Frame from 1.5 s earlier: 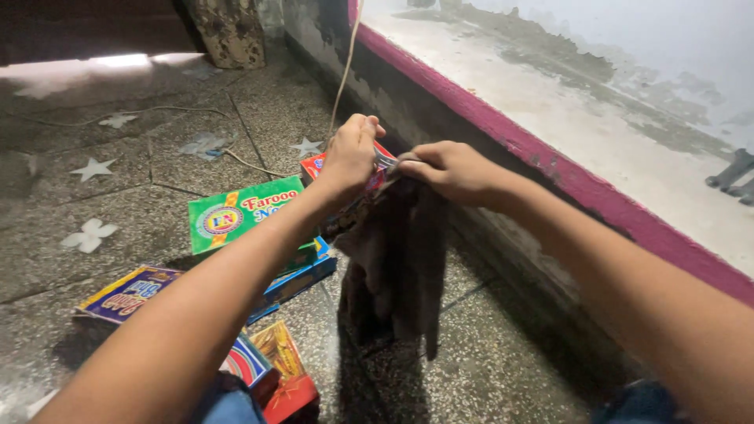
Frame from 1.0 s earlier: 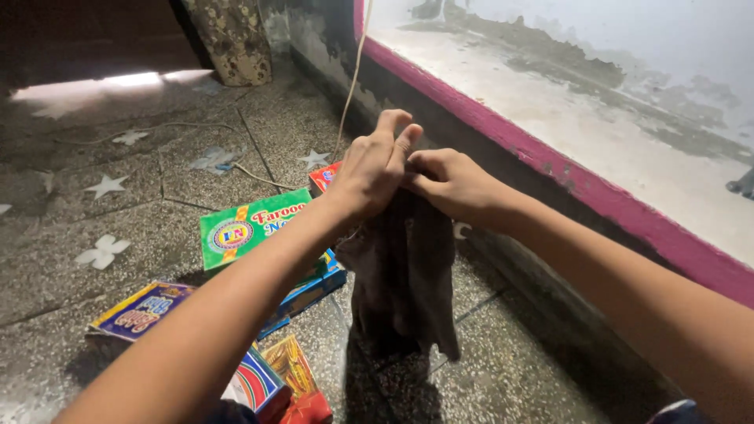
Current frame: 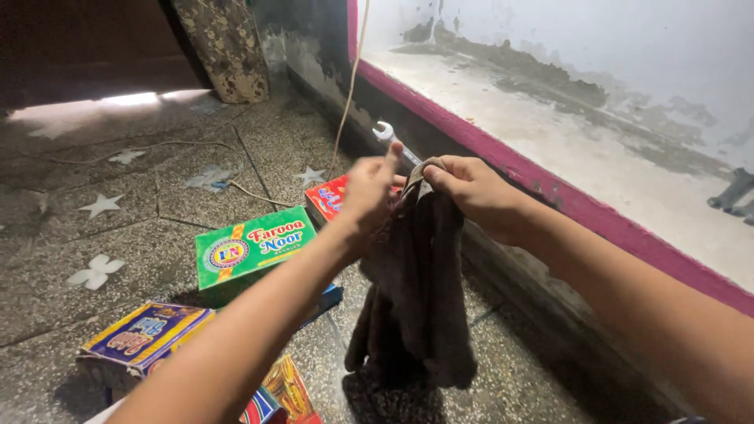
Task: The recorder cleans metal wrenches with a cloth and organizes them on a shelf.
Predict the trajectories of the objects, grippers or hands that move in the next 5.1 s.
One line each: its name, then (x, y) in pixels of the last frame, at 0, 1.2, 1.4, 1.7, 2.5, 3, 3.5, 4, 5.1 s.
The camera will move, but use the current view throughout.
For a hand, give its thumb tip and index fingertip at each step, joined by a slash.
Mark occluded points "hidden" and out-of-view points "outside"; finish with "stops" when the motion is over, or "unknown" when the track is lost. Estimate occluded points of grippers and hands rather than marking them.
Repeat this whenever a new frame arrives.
dirty grey-brown cloth: (415, 277) (425, 257) (447, 270) (485, 283) (450, 281) (483, 263) (444, 264) (434, 248) (445, 230)
silver open-ended wrench: (403, 148) hidden hidden (433, 217) (465, 206) (456, 195) (447, 184) hidden (381, 178)
left hand: (396, 141)/(391, 170) (429, 188)/(422, 207) (437, 186)/(427, 204) (436, 203)/(410, 226) (460, 222)/(450, 215) (444, 224)/(445, 220) (451, 189)/(426, 199) (422, 164)/(414, 194) (371, 147)/(390, 173)
right hand: (427, 172)/(412, 181) (445, 178)/(439, 176) (456, 164)/(450, 181) (504, 141)/(496, 160) (482, 159)/(477, 193) (438, 161)/(427, 171) (453, 135)/(459, 180) (437, 127)/(419, 135) (492, 141)/(482, 150)

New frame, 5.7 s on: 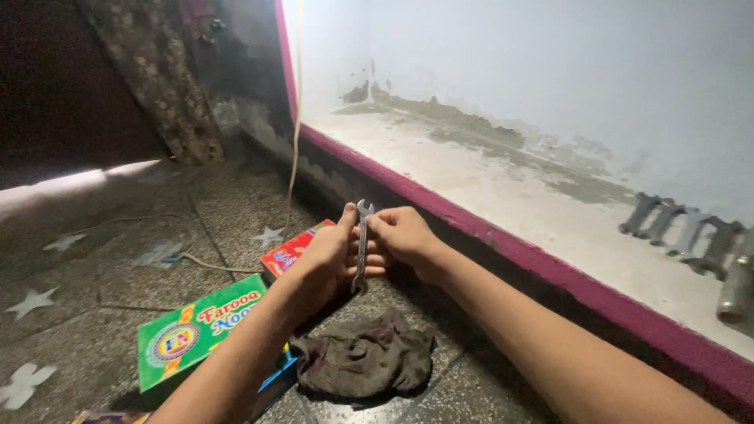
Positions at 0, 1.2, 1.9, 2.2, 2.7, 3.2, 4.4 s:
silver open-ended wrench: (362, 246) (659, 197) (660, 206) (664, 200) (658, 199) (657, 204) (626, 214)
left hand: (351, 207)/(380, 239) (629, 212)/(622, 211) (636, 218)/(624, 212) (640, 216)/(628, 211) (643, 219)/(623, 211) (633, 223)/(622, 210) (414, 236)/(407, 234)
right hand: (370, 222)/(366, 237) (684, 197)/(678, 201) (688, 197)/(681, 202) (687, 199)/(680, 199) (684, 206)/(681, 201) (703, 198)/(697, 199) (428, 215)/(429, 214)

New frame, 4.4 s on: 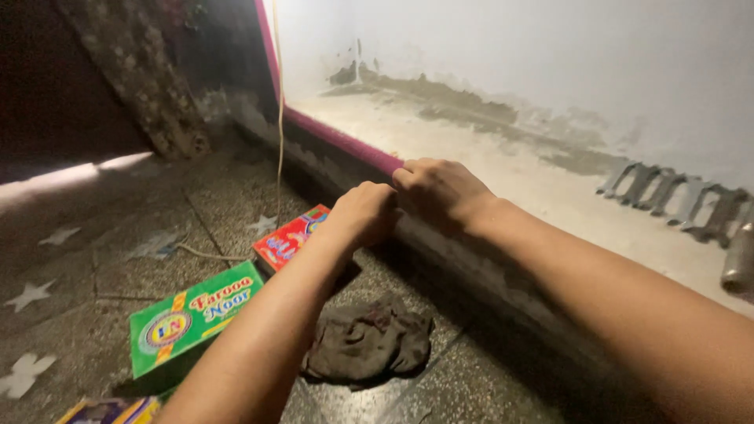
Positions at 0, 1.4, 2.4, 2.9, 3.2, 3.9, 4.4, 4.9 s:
dirty grey-brown cloth: (368, 343) (368, 343) (368, 343) (368, 343) (368, 343) (368, 343) (336, 345) (333, 338)
small thin metal wrench: hidden hidden outside outside outside (373, 359) (350, 338) (325, 316)
left hand: (401, 211)/(393, 209) (381, 398)/(383, 379) (377, 411)/(376, 392) (372, 409)/(374, 393) (374, 412)/(374, 393) (364, 378)/(364, 369) (319, 355)/(323, 347) (303, 336)/(312, 331)
right hand: (413, 188)/(414, 187) (409, 399)/(407, 389) (408, 400)/(406, 403) (405, 405)/(404, 405) (400, 399)/(403, 402) (384, 357)/(380, 349) (359, 348)/(357, 317) (369, 344)/(367, 339)

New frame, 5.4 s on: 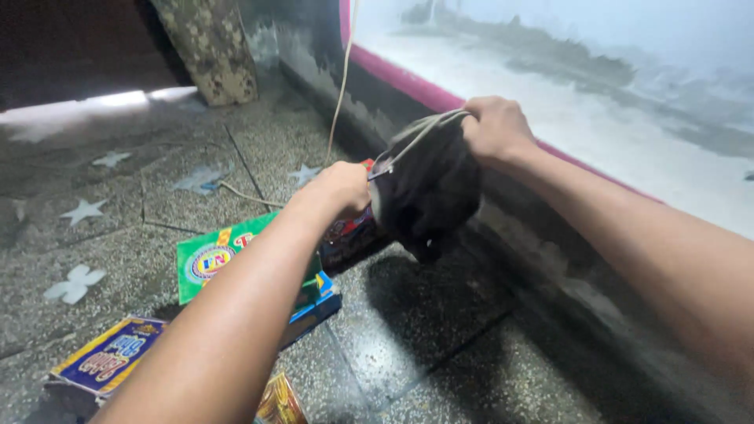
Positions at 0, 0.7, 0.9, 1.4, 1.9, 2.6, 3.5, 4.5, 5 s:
dirty grey-brown cloth: (426, 186) (535, 341) (535, 333) (587, 302) (742, 406) (609, 330) (576, 278) (667, 396) (656, 392)
small thin metal wrench: (378, 173) (454, 193) (461, 193) (482, 193) (507, 193) hidden hidden hidden (443, 185)
left hand: (356, 197)/(355, 193) (437, 192)/(419, 204) (462, 178)/(440, 207) (452, 206)/(439, 246) (480, 188)/(468, 228) (515, 177)/(475, 202) (494, 147)/(481, 200) (489, 146)/(447, 176) (434, 140)/(396, 185)
right hand: (463, 126)/(455, 119) (501, 159)/(485, 176) (522, 147)/(497, 163) (526, 192)/(506, 194) (525, 198)/(493, 185) (527, 153)/(502, 175) (506, 148)/(486, 154) (476, 196)/(459, 192) (467, 197)/(481, 219)

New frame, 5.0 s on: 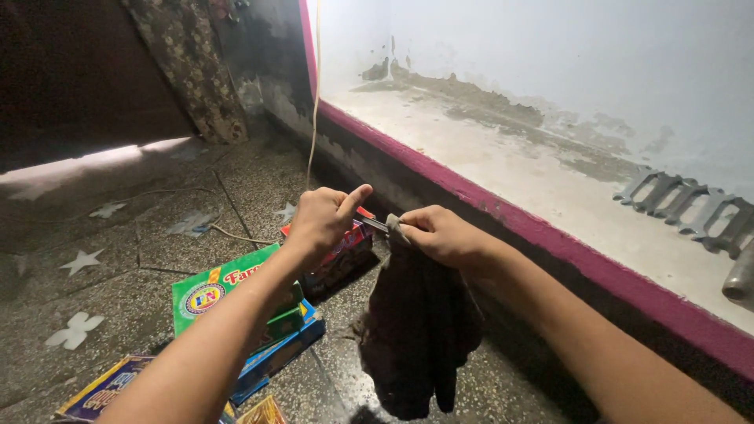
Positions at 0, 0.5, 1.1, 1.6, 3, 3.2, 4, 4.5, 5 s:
dirty grey-brown cloth: (417, 320) (415, 318) (422, 296) (399, 287) (392, 294) (411, 283) (410, 333) (407, 312) (410, 338)
small thin metal wrench: (371, 221) (336, 216) (298, 210) (365, 223) (386, 210) (383, 216) (371, 226) (375, 238) (385, 239)
left hand: (368, 188)/(346, 222) (400, 196)/(381, 222) (277, 169)/(274, 213) (343, 179)/(337, 218) (376, 193)/(362, 225) (374, 199)/(355, 228) (367, 206)/(350, 235) (369, 219)/(351, 242) (386, 224)/(361, 244)
right hand: (396, 228)/(410, 244) (399, 239)/(393, 246) (423, 236)/(415, 244) (399, 217)/(386, 224) (410, 198)/(404, 202) (425, 192)/(409, 177) (384, 216)/(385, 219) (385, 237)/(398, 239) (390, 228)/(387, 251)

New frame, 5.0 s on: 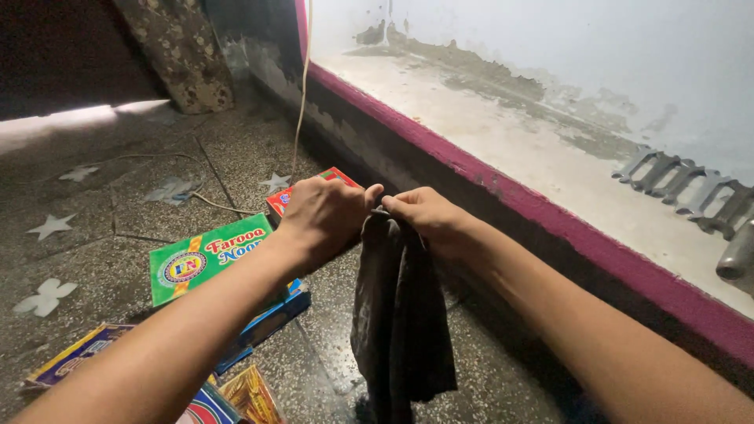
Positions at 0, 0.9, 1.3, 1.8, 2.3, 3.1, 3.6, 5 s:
dirty grey-brown cloth: (401, 312) (373, 285) (431, 298) (382, 288) (405, 292) (382, 287) (390, 297) (406, 315)
small thin metal wrench: (379, 211) (376, 212) (377, 219) (378, 226) (372, 206) (365, 200) (361, 197) (367, 217)
left hand: (381, 194)/(354, 215) (368, 192)/(354, 219) (366, 177)/(361, 219) (370, 191)/(355, 216) (362, 175)/(342, 215) (381, 177)/(365, 209) (326, 152)/(328, 207) (364, 194)/(348, 217)
right hand: (384, 200)/(380, 224) (386, 222)/(380, 210) (374, 218)/(383, 211) (395, 227)/(395, 227) (386, 212)/(385, 207) (379, 210)/(374, 200) (387, 217)/(388, 228) (384, 199)/(378, 221)

